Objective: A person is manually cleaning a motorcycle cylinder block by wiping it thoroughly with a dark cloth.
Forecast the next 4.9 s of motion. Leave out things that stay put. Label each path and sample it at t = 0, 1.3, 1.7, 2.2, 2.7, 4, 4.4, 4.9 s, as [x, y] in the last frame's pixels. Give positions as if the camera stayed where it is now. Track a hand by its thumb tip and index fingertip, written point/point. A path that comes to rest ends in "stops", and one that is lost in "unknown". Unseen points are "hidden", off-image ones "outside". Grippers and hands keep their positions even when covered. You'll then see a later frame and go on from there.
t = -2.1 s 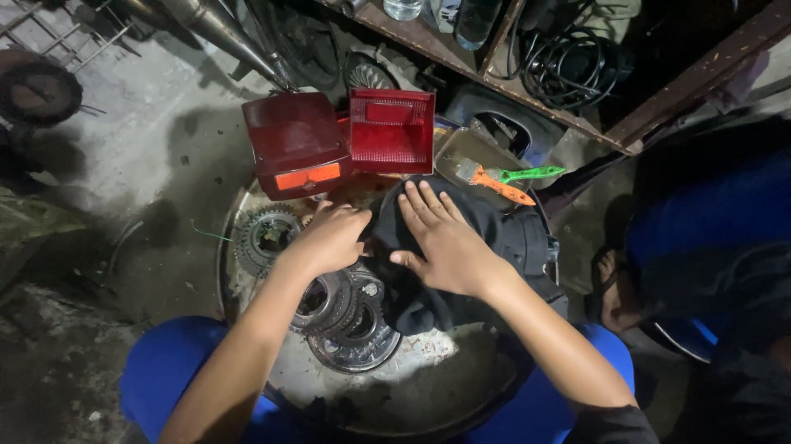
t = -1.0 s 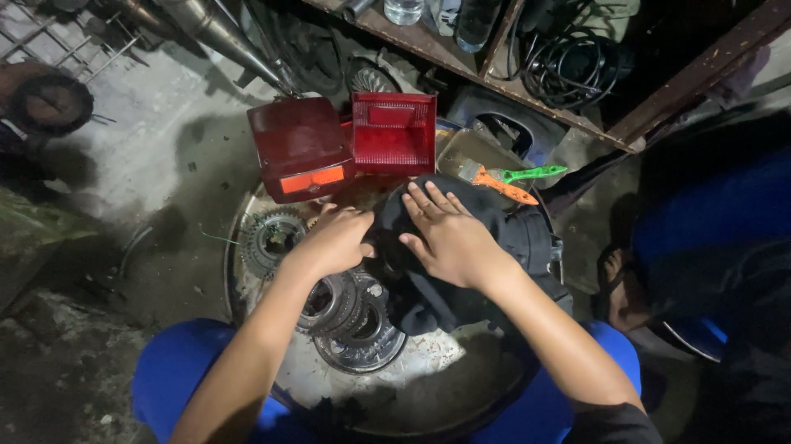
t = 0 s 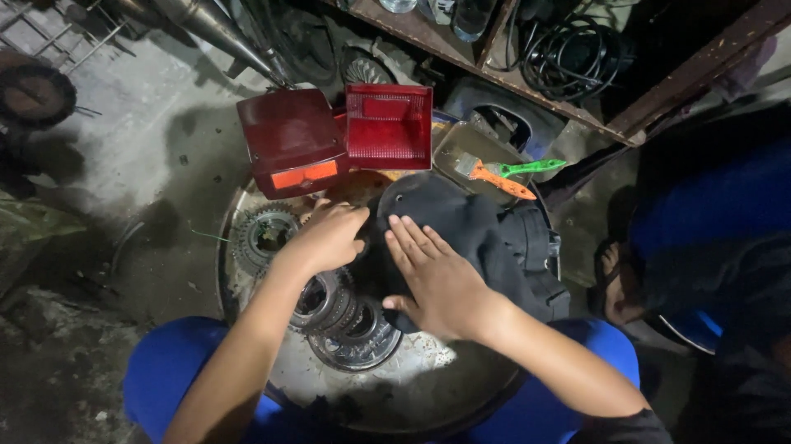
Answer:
right hand: [383, 307]/[391, 238] [397, 229]/[400, 187] [414, 236]/[422, 191] [430, 261]/[449, 212] [419, 238]/[437, 191] [390, 293]/[388, 228] [393, 252]/[384, 206] [427, 233]/[425, 200]

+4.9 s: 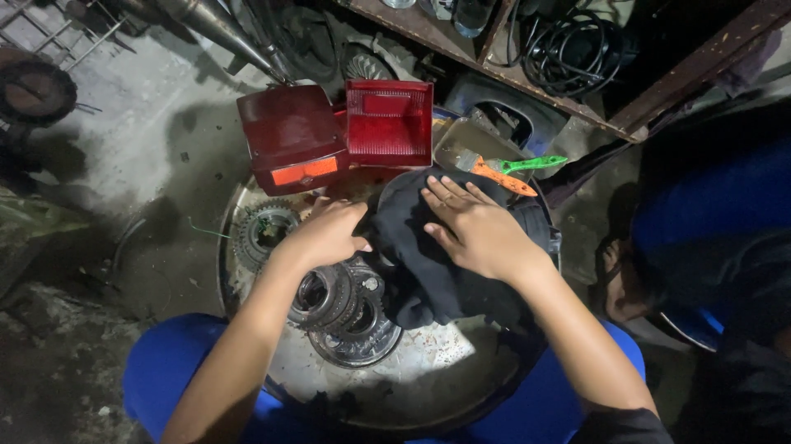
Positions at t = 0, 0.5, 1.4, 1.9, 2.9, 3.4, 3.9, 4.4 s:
dark cloth: [455, 252] [467, 261] stops
right hand: [427, 229]/[426, 197] [449, 259]/[451, 219] [459, 268]/[457, 232] [461, 265]/[454, 232] [462, 263]/[456, 232] [461, 262]/[456, 233] [462, 258]/[457, 233] [464, 257]/[464, 226]

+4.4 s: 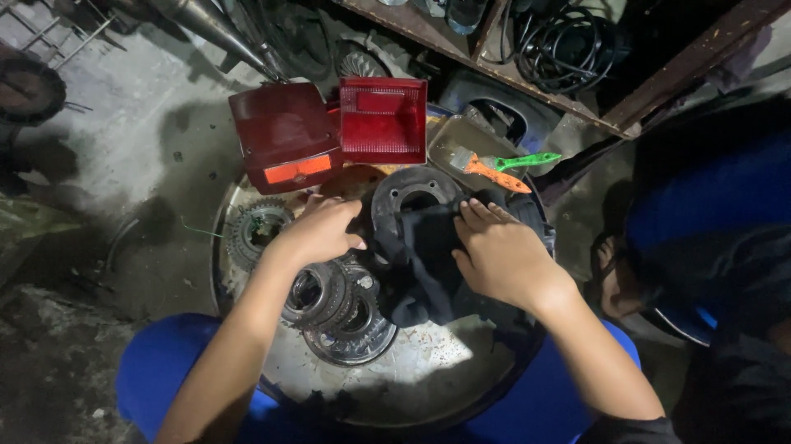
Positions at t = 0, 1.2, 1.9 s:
right hand: [457, 254]/[457, 223] [413, 220]/[422, 179] [420, 216]/[423, 178]

